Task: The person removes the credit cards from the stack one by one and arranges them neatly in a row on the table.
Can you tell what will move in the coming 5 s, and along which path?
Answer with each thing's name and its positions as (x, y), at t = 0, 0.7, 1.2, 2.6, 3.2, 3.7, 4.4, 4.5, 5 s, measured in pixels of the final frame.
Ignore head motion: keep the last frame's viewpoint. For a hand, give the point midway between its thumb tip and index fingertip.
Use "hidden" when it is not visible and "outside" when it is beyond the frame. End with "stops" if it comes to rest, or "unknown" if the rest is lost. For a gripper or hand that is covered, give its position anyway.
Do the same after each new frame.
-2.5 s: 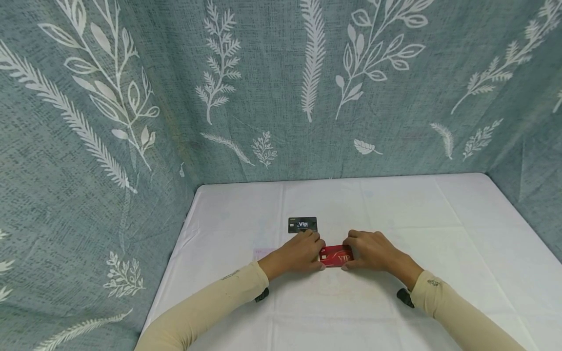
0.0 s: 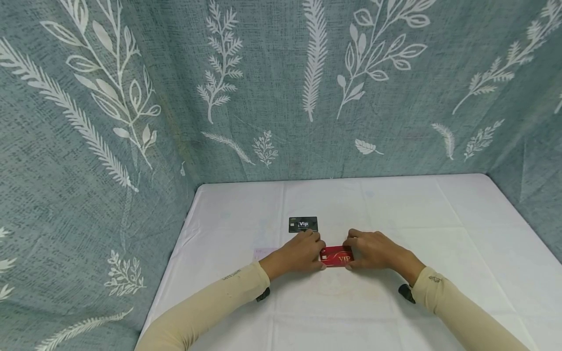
left hand: (312, 255) (312, 254) (312, 255) (309, 253) (304, 250) (297, 247) (289, 238) (288, 238) (283, 231)
right hand: (332, 255) (332, 255) (332, 256) (331, 256) (325, 248) (318, 244) (311, 237) (310, 236) (307, 233)

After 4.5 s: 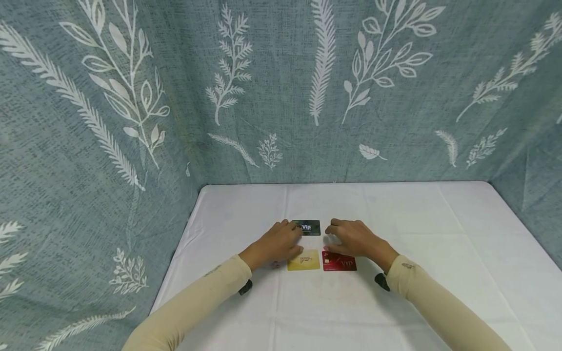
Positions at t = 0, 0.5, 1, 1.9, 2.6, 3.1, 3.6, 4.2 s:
left hand: (291, 240) (286, 234) (283, 229) stops
right hand: (313, 239) (310, 236) (305, 232) (302, 229) stops

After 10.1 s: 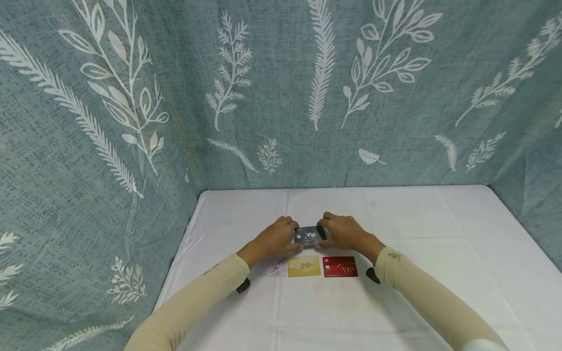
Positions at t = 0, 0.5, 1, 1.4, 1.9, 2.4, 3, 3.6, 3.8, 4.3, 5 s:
black VIP card: (310, 236) (313, 236) (314, 237) (315, 237) (315, 240) (316, 242) (319, 245) (323, 248) (324, 248) (325, 248) (330, 250)
left hand: (289, 236) (292, 237) (293, 238) (294, 238) (294, 240) (294, 242) (298, 245) (301, 248) (302, 248) (303, 248) (308, 250)
right hand: (305, 235) (308, 236) (309, 237) (310, 237) (310, 239) (310, 241) (314, 244) (318, 247) (319, 247) (320, 247) (325, 249)

